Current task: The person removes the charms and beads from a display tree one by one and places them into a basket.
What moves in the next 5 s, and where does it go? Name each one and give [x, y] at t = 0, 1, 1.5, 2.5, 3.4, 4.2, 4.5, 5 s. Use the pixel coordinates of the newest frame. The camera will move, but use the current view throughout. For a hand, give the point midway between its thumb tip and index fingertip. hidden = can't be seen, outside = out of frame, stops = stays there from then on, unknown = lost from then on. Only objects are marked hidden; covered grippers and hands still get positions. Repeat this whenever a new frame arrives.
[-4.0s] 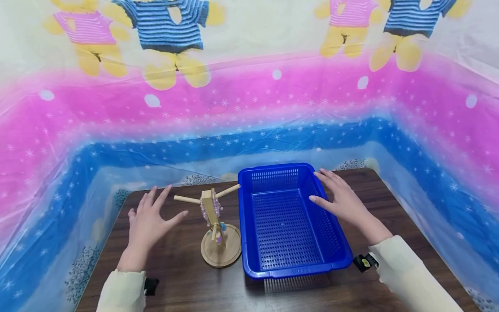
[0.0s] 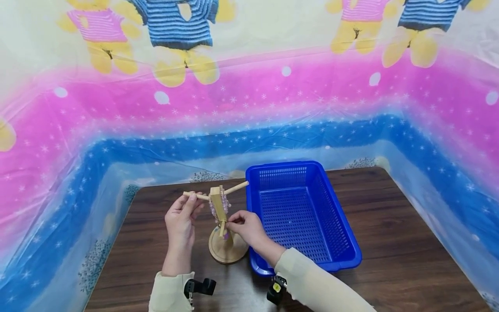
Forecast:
pink figure keychain charm: [225, 233] [224, 235] [222, 238] [221, 246] [235, 246] [252, 224] [257, 218] [264, 215]
right hand: [224, 222] [223, 224] [223, 228] [221, 236] [234, 233] [250, 213] [254, 206] [262, 204]

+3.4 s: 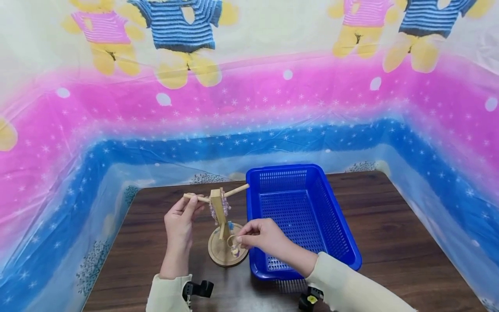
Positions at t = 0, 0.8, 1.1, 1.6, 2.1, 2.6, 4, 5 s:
pink figure keychain charm: [235, 248] [252, 227] [257, 220] [264, 217] [268, 222] [268, 226] [269, 222] [270, 221]
right hand: [234, 236] [251, 215] [255, 209] [262, 206] [265, 212] [265, 216] [268, 210] [269, 212]

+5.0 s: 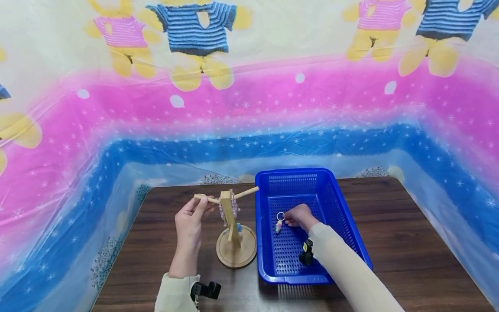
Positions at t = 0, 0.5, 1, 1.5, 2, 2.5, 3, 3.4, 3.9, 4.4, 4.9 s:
right hand: [278, 214] [279, 214] [279, 213] [279, 213] [278, 206] [266, 198] [257, 192] [252, 188] [252, 189] [249, 197] [239, 208]

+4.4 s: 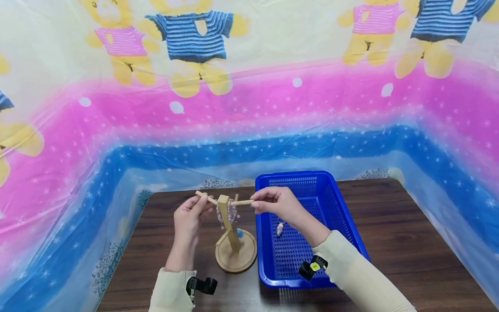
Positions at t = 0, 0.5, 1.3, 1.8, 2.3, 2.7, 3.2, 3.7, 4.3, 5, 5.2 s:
left hand: [204, 194] [209, 189] [224, 183] [221, 181] [196, 194] [204, 209] [207, 213] stops
right hand: [248, 200] [239, 211] [218, 221] [213, 222] [213, 221] [215, 221] [214, 221] [214, 221] [220, 219] [230, 206] [229, 205]

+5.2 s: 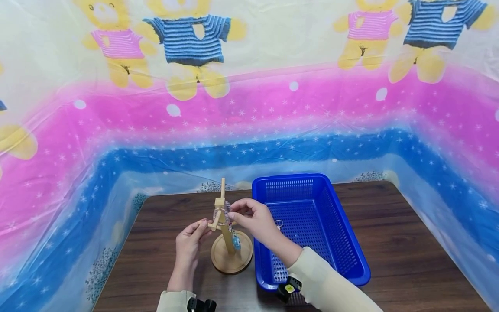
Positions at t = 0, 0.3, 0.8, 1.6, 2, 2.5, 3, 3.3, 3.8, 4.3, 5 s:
pale purple bead bracelet: [222, 216] [222, 216] [221, 216] [221, 217] [221, 217] [220, 219] [218, 222] [217, 223] [217, 226] [216, 229] [216, 232]
right hand: [227, 208] [224, 208] [222, 209] [221, 209] [220, 210] [220, 211] [217, 213] [217, 216] [216, 219] [215, 221] [214, 224]

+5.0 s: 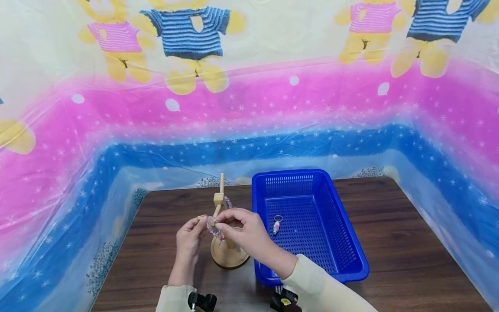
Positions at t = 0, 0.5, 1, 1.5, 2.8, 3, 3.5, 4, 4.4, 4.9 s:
pale purple bead bracelet: [215, 228] [213, 235] [214, 237] [226, 232] [275, 220] [277, 221] [280, 224] [280, 227] [282, 229] [286, 228]
right hand: [213, 220] [212, 223] [212, 225] [223, 220] [270, 211] [272, 210] [274, 215] [275, 218] [277, 221] [282, 217]

